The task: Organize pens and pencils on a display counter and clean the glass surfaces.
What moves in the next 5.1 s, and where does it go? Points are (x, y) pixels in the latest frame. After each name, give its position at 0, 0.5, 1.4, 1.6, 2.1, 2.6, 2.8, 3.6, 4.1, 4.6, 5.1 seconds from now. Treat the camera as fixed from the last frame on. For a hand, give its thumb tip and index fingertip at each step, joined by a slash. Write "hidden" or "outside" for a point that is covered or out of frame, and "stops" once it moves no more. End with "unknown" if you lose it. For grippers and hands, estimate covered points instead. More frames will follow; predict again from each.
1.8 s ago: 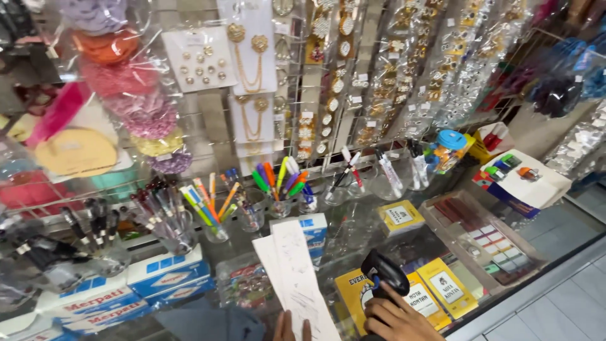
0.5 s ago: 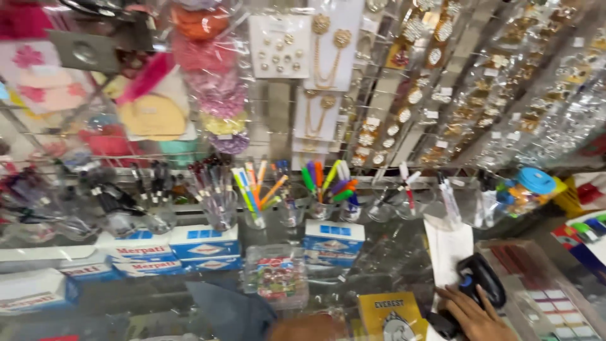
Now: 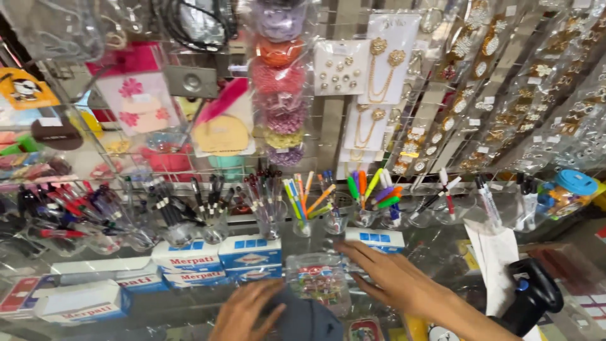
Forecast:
clear glass cup: (302, 225) (305, 223) (305, 287) (309, 280) (311, 284) (307, 285) (296, 281) (292, 280) stops
bunch of orange, green and blue pens: (304, 198) (303, 196) (302, 263) (301, 261) (323, 244) (400, 219) (388, 232) (368, 242) (394, 284) (401, 306) (400, 299)
blue-gray cleaning cloth: (301, 318) (306, 320) (312, 325) stops
left hand: (277, 303)/(276, 282) (281, 315)/(282, 300) (298, 308)/(275, 262) (316, 303)/(302, 268) (319, 301)/(296, 259) (314, 301)/(294, 256) (313, 291)/(285, 255) (311, 288)/(285, 258) (310, 288)/(284, 258) (311, 285)/(289, 257) (309, 290)/(285, 254)
right hand: (359, 280)/(339, 244) (307, 230)/(304, 222) (343, 297)/(348, 262) (308, 303)/(311, 235) (313, 243)/(312, 245) (386, 188)/(388, 200) (369, 209)/(374, 217) (345, 231)/(352, 237) (380, 293)/(388, 265) (385, 325)/(399, 287) (386, 320)/(384, 277)

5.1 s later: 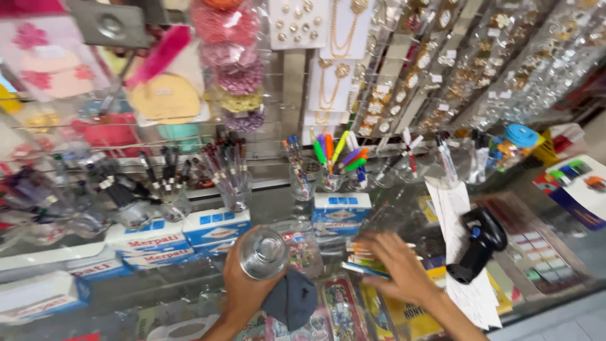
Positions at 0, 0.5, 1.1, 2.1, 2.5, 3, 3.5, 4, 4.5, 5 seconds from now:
clear glass cup: (262, 253) (160, 261) (146, 270) (144, 266) (151, 263) (190, 286) (203, 281) (196, 285) (205, 279) (210, 281)
blue-gray cleaning cloth: (291, 298) (254, 285) (262, 190) (273, 212) (295, 299) (304, 305) (274, 290) (229, 268) (235, 271) (233, 289)
left hand: (285, 261)/(256, 228) (195, 257)/(152, 235) (178, 265)/(130, 250) (178, 262)/(130, 245) (183, 262)/(137, 244) (207, 280)/(174, 261) (214, 280)/(188, 256) (209, 301)/(199, 257) (212, 292)/(222, 263) (213, 288)/(223, 269)
right hand: (362, 278)/(358, 239) (268, 326)/(246, 294) (272, 217)/(260, 188) (281, 255)/(268, 221) (303, 326)/(294, 298) (329, 335)/(317, 315) unknown

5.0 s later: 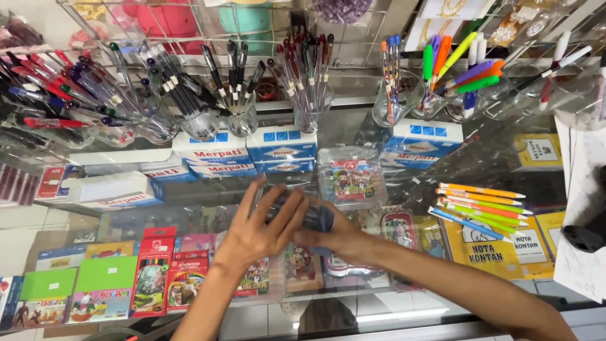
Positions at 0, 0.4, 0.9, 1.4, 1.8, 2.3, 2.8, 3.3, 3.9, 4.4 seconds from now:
clear glass cup: (289, 208) (284, 206) (280, 203) (288, 202) (307, 241) (310, 237) (309, 251) (291, 220) (290, 198) (324, 227)
blue-gray cleaning cloth: (308, 216) (314, 215) (312, 209) (346, 172) (286, 233) (331, 268) (318, 278) (346, 177) (397, 162) (397, 162)
left hand: (291, 215)/(305, 198) (297, 221)/(277, 187) (311, 219)/(295, 181) (298, 209)/(276, 178) (323, 259)/(321, 233) (333, 266)/(322, 220) (319, 272)/(304, 213) (303, 242)/(305, 196) (271, 200)/(290, 178) (338, 255)/(318, 191)
right hand: (309, 231)/(293, 203) (315, 199)/(294, 196) (302, 191)/(296, 201) (325, 191)/(339, 186) (295, 255)/(297, 232) (332, 242)/(347, 244) (304, 277)/(300, 256) (325, 167)/(346, 167) (327, 206)/(292, 168) (338, 201)/(334, 188)

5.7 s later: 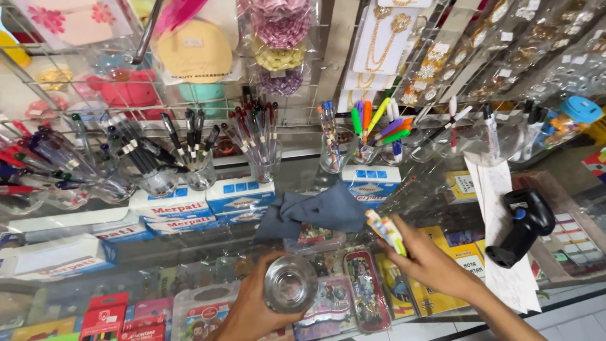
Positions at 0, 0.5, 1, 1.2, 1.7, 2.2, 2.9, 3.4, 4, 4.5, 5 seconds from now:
clear glass cup: (290, 283) (289, 286) (289, 288) (290, 290) (288, 290) (266, 266) (305, 215) (308, 209) stops
bunch of orange, green and blue pens: (386, 232) (324, 239) (302, 259) (292, 263) (286, 261) (258, 238) (296, 187) stops
blue-gray cleaning cloth: (314, 212) (314, 212) (314, 212) (314, 212) (317, 214) (372, 273) (406, 293) (429, 307) (380, 325) (381, 302) (392, 280)
left hand: (305, 309)/(284, 253) (305, 312)/(287, 253) (306, 313)/(286, 252) (306, 314)/(286, 253) (305, 307)/(289, 259) (291, 275)/(253, 234) (320, 221)/(284, 201) (357, 301)/(331, 263) (359, 314)/(343, 293) (353, 326)/(354, 280) (323, 302)/(317, 286)
right hand: (387, 251)/(388, 229) (307, 232)/(311, 228) (285, 266)/(281, 256) (301, 270)/(279, 226) (294, 238)/(277, 209) (395, 301)/(370, 276) unknown

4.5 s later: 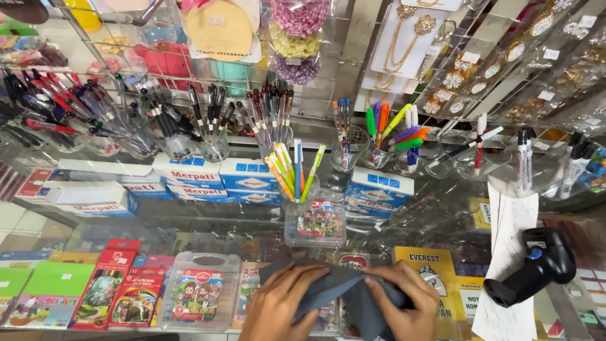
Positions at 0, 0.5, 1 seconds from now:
blue-gray cleaning cloth: (336, 292) (350, 274) (328, 299)
left hand: (313, 311)/(322, 269) (289, 283)/(287, 266) (240, 265)/(238, 254)
right hand: (368, 283)/(371, 266) (387, 269)/(395, 254) (423, 314)/(424, 300)

